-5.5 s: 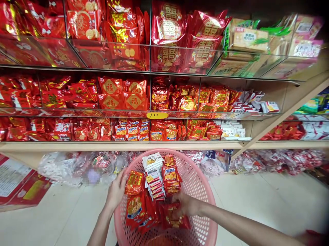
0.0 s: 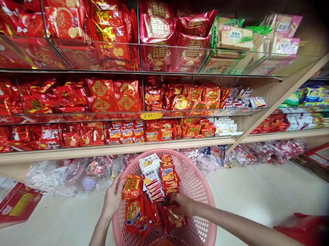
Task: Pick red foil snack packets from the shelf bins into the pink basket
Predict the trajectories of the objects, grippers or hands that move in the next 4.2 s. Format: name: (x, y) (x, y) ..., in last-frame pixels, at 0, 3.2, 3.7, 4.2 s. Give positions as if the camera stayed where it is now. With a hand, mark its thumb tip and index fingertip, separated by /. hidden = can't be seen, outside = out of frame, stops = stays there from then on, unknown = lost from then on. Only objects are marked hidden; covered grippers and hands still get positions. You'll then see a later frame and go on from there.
dark red foil snack packet: (195, 24) (186, 17) (194, 6) (199, 74)
right hand: (176, 213)/(172, 212) (193, 28)/(190, 20) (206, 1)/outside (213, 80)/(215, 66)

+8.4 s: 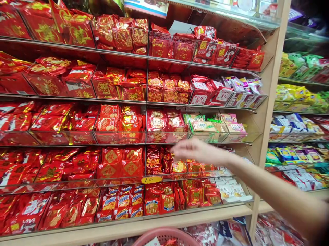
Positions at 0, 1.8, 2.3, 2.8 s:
dark red foil snack packet: (157, 123) (157, 122) (162, 114) (190, 209)
right hand: (177, 157)/(173, 161) (166, 117)/(165, 119) (173, 108)/(172, 108) (202, 191)/(203, 195)

